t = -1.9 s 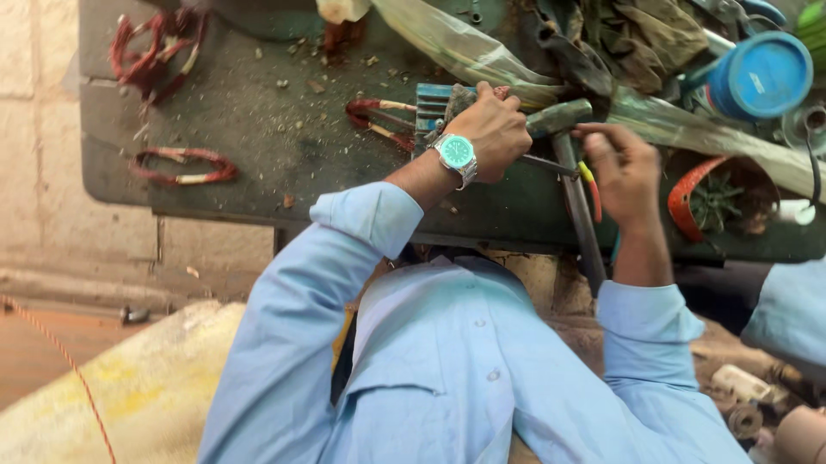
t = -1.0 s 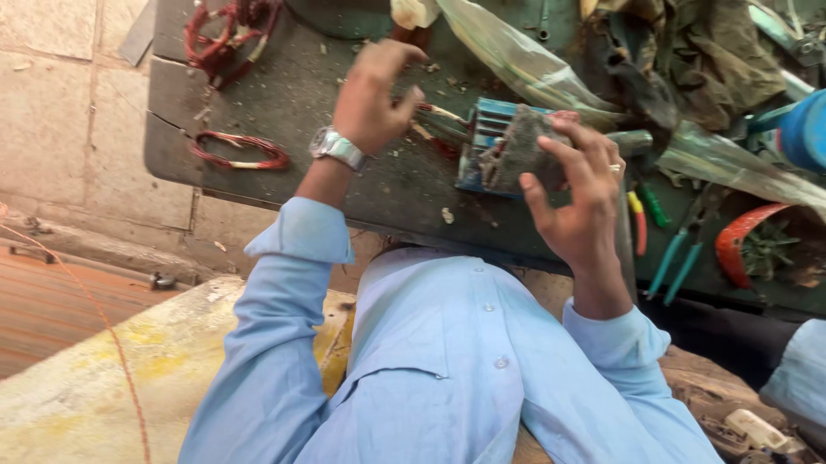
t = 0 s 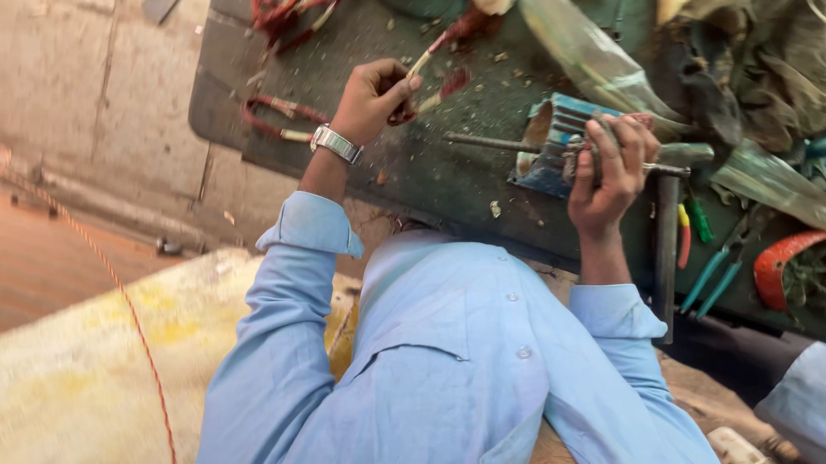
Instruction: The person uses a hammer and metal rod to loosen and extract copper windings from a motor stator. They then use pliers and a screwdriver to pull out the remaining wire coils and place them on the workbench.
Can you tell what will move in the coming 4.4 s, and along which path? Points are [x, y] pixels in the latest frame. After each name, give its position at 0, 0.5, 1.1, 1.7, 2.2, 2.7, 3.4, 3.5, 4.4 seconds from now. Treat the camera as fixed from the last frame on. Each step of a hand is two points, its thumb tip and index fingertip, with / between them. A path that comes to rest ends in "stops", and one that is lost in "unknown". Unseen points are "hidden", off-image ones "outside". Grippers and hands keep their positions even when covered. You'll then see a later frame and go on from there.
blue finned motor stator housing: [558, 146] [551, 134] [535, 128] [522, 120] [516, 119] [518, 117] [534, 131] [534, 135] [512, 126]
red copper wire coil with cream sleeves: [432, 71] [328, 98] [270, 102] [261, 93] [257, 100] [263, 98] [263, 98] [263, 98] [258, 91]
grey and red rag: [604, 152] [610, 128] [593, 126] [590, 123] [583, 125] [579, 122] [585, 139] [584, 142] [569, 135]
left hand: [416, 80]/[413, 89] [336, 123]/[337, 100] [272, 122]/[275, 100] [249, 91]/[240, 72] [236, 59]/[234, 59] [226, 40]/[229, 42] [395, 16]/[396, 17] [398, 8]/[400, 8] [243, 76]/[233, 61]
right hand: [584, 149]/[589, 123] [584, 135]/[587, 105] [563, 129]/[567, 103] [559, 125]/[566, 97] [552, 122]/[561, 94] [552, 120]/[562, 93] [564, 137]/[567, 112] [564, 136]/[567, 111] [539, 130]/[548, 103]

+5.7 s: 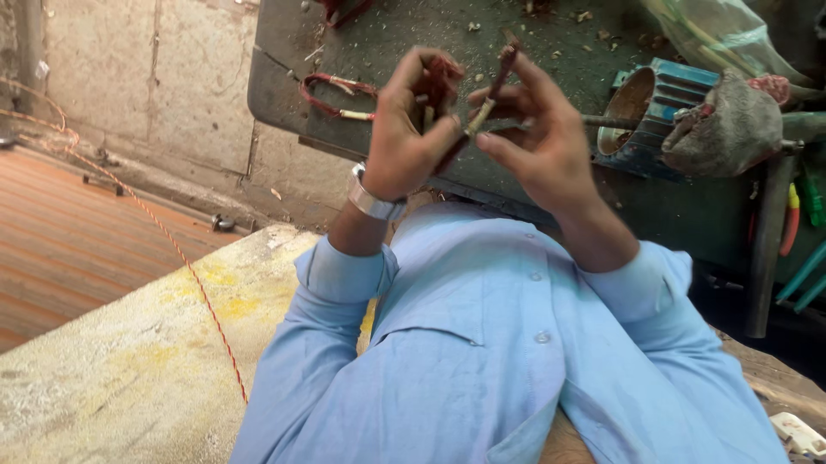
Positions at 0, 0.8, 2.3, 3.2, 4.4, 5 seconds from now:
blue finned motor stator housing: [652, 119] [652, 119] [652, 119] [652, 119] [670, 88] [653, 101]
ribbed metal rod: [626, 124] [626, 124] [626, 124] [676, 105] outside [747, 102]
red copper wire coil with cream sleeves: [458, 119] [468, 141] [361, 64] [370, 49] stops
left hand: [453, 116]/[452, 74] [461, 101]/[462, 85] [387, 45]/[383, 8] [568, 99]/[585, 60] [651, 137]/[720, 16] [603, 164]/[692, 90]
right hand: [489, 142]/[518, 59] [501, 93]/[485, 84] [767, 174]/[795, 157] outside outside [714, 194]/[738, 161]

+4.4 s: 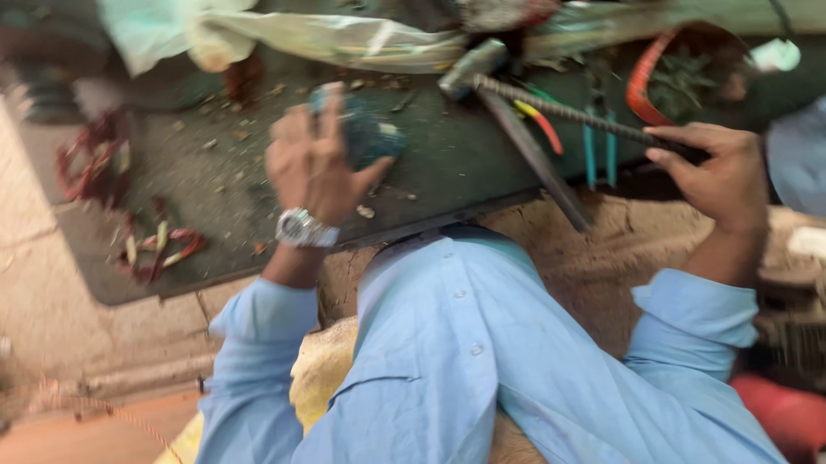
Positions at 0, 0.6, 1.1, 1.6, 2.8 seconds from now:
blue finned motor stator housing: [357, 129] [357, 144] [370, 124] stops
ribbed metal rod: [587, 120] [427, 92] [411, 81] [427, 92] [439, 132]
green-handled screwdriver: [542, 97] [542, 97] [542, 97] [542, 97] [427, 172]
left hand: [382, 164]/[325, 76] [363, 208]/[366, 123] [391, 163]/[364, 93] [386, 97]/[346, 66] [360, 91]/[354, 99]
right hand: [644, 154]/[648, 130] [476, 162]/[471, 127] [469, 140]/[461, 120] [473, 137]/[467, 127] [420, 173]/[409, 143]

